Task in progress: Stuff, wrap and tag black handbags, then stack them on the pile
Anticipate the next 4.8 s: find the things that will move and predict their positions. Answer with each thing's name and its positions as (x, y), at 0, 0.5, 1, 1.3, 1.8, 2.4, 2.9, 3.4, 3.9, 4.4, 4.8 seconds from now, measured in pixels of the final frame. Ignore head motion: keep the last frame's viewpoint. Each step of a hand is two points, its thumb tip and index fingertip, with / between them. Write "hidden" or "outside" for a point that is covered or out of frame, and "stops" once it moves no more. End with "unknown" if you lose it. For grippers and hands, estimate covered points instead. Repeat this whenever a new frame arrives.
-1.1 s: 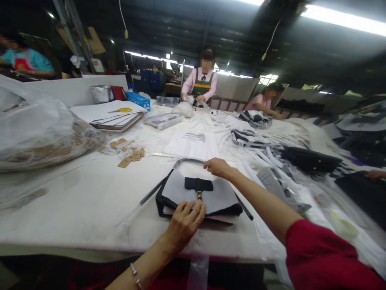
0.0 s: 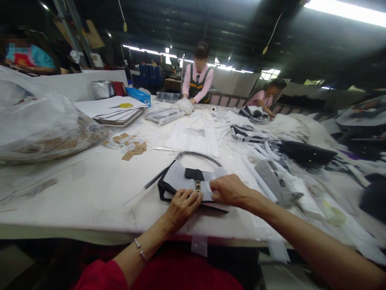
white tissue paper strip: (209, 185) (208, 185) (201, 181) (205, 181) (205, 179) (203, 178) (201, 176) (209, 164) (207, 179) (208, 184) (207, 183)
left hand: (196, 202)/(203, 196) (195, 197)/(201, 192) (187, 193)/(191, 191) (187, 196)/(192, 193) (200, 199)/(200, 197) (200, 199)/(207, 193) (201, 197)/(207, 191) (201, 196)/(207, 190) (202, 196)/(204, 192) (206, 201)/(208, 195) (203, 200)/(206, 196)
right hand: (215, 196)/(212, 193) (207, 244)/(194, 226) (218, 248)/(210, 235) (202, 179)/(203, 167) (205, 193)/(205, 182) (212, 175)/(200, 162) (205, 172)/(199, 165) (212, 161)/(209, 164) (213, 195)/(209, 195) (215, 210)/(207, 203) (218, 241)/(205, 231)

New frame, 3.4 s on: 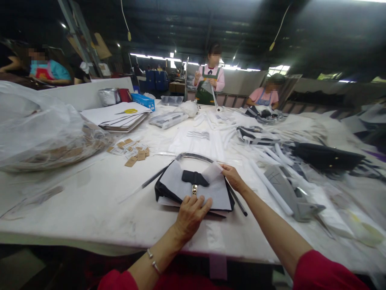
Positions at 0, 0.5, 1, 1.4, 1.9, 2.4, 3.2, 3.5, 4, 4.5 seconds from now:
white tissue paper strip: (212, 173) (210, 188) (210, 192) (210, 192) (212, 194) (209, 190) (208, 190) (209, 198) (210, 199) (210, 193)
left hand: (204, 207)/(211, 200) (205, 207)/(208, 202) (209, 213)/(211, 206) (207, 211)/(210, 207) (205, 211)/(209, 208) (215, 213)/(206, 211) (198, 211)/(209, 204) (196, 210)/(209, 202) (203, 212)/(211, 206) (209, 208)/(208, 207)
right hand: (216, 168)/(213, 170) (217, 206)/(213, 206) (219, 225)/(211, 216) (224, 260)/(209, 248) (218, 211)/(212, 212) (207, 194)/(212, 202) (218, 212)/(211, 212) (218, 223)/(210, 221) (216, 220)/(214, 222) (211, 212)/(213, 215)

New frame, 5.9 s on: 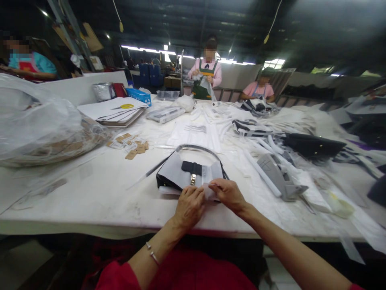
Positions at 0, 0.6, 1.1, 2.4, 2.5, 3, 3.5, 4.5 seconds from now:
piece of clear tape: hidden hidden hidden (306, 183) (306, 194) (276, 184) (204, 177) hidden
left hand: (205, 201)/(206, 195) (202, 184)/(202, 188) (214, 198)/(216, 188) (210, 197)/(216, 190) (210, 197)/(216, 190) (207, 199)/(215, 190) (210, 198)/(214, 190) (207, 198)/(211, 193)
right hand: (211, 185)/(209, 188) (208, 179)/(211, 181) (207, 178)/(211, 179) (311, 180)/(315, 187) (309, 188)/(315, 194) (275, 183)/(280, 190) (203, 182)/(206, 175) (199, 177)/(195, 168)

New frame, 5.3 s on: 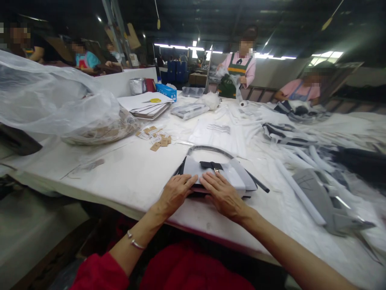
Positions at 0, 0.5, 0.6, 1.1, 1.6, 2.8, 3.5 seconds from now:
white tissue paper strip: hidden hidden hidden hidden (282, 171) (316, 155) outside
right hand: (209, 193)/(201, 180) (207, 196)/(201, 187) (219, 196)/(213, 189) (272, 180)/(276, 177) (267, 176)/(271, 177) (313, 138)/(317, 143) unknown

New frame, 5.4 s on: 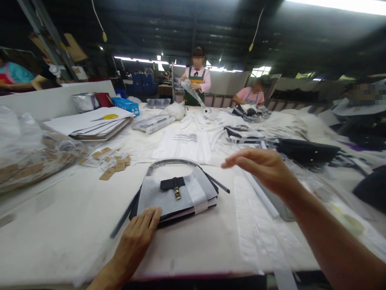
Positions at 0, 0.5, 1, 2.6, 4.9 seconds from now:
black handbag with gold clasp: (175, 196) (175, 195) (174, 195) (143, 168) (165, 201)
white tissue paper strip: (197, 194) (197, 194) (197, 194) (140, 161) hidden
left hand: (146, 224)/(160, 211) (145, 226)/(162, 211) (144, 225)/(161, 209) (122, 212)/(120, 198) (151, 232)/(153, 223)
right hand: (229, 147)/(225, 149) (222, 159)/(220, 157) (230, 149)/(229, 152) (187, 198)/(199, 185) (151, 172)/(156, 172)

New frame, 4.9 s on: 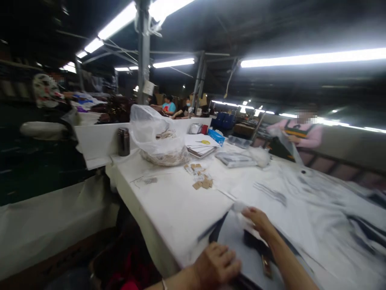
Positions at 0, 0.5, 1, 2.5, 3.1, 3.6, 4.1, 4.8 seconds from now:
black handbag with gold clasp: (256, 254) (258, 259) (263, 264) (279, 278) (272, 266) (275, 268) (280, 275) (271, 266)
white tissue paper strip: (240, 213) (241, 215) (241, 222) outside (239, 249) (240, 244) (244, 247) (250, 209)
left hand: (235, 274)/(238, 266) (234, 268)/(242, 263) (242, 274)/(249, 269) (242, 273)/(252, 270) (242, 277)/(251, 269) (240, 276)/(251, 271) (236, 272)/(248, 257) (242, 278)/(250, 273)
right hand: (243, 209)/(246, 212) (243, 218)/(243, 204) (240, 208)/(240, 207) outside (234, 234)/(235, 225) (252, 269)/(241, 253) (250, 268)/(244, 266) (256, 187)/(255, 188)

